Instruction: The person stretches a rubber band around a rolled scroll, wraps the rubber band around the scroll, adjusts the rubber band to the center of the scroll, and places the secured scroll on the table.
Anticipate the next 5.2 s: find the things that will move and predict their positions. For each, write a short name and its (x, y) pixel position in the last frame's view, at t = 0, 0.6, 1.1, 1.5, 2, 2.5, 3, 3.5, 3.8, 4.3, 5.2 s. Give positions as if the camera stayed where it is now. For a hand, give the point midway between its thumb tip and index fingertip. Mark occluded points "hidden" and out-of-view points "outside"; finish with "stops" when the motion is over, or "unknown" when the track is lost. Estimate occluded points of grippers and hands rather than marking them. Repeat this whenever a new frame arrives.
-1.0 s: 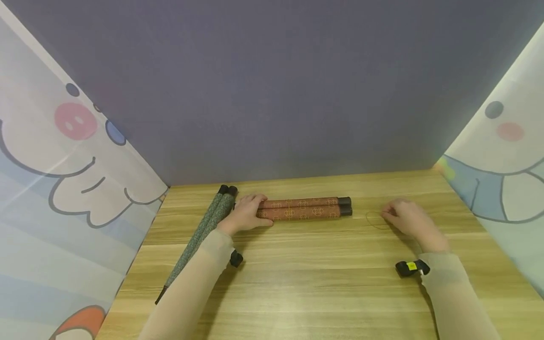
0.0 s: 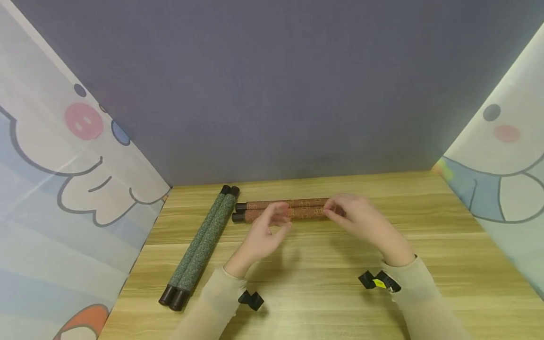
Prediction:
yellow rubber band: (321, 216) (301, 220) (301, 223) (308, 218) (308, 220) (308, 220) (314, 224) (320, 224) (322, 223) (327, 221) (327, 219)
left hand: (290, 218) (298, 236) (293, 232) (305, 239) (308, 245) (305, 244) (304, 240) (286, 243) (237, 226) (197, 247) (192, 245)
right hand: (328, 216) (308, 219) (315, 225) (310, 210) (302, 223) (301, 228) (304, 226) (311, 227) (313, 226) (318, 223) (319, 220)

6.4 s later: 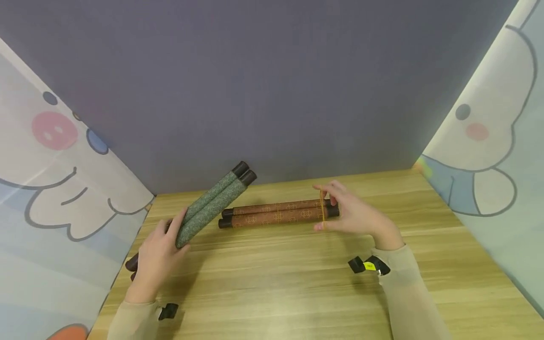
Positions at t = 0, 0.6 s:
green patterned rolled scroll: (192, 219) (228, 214)
left hand: (183, 229) (217, 222)

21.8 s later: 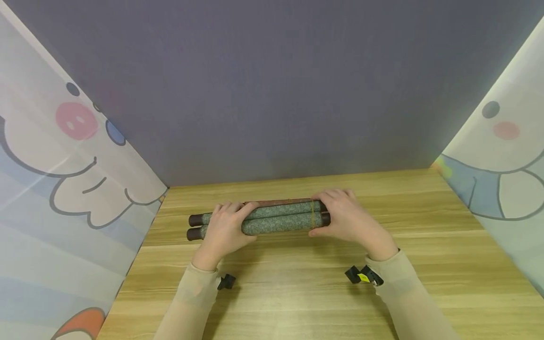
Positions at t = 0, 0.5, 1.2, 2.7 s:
right hand: (312, 219) (313, 221) (303, 230) (314, 222)

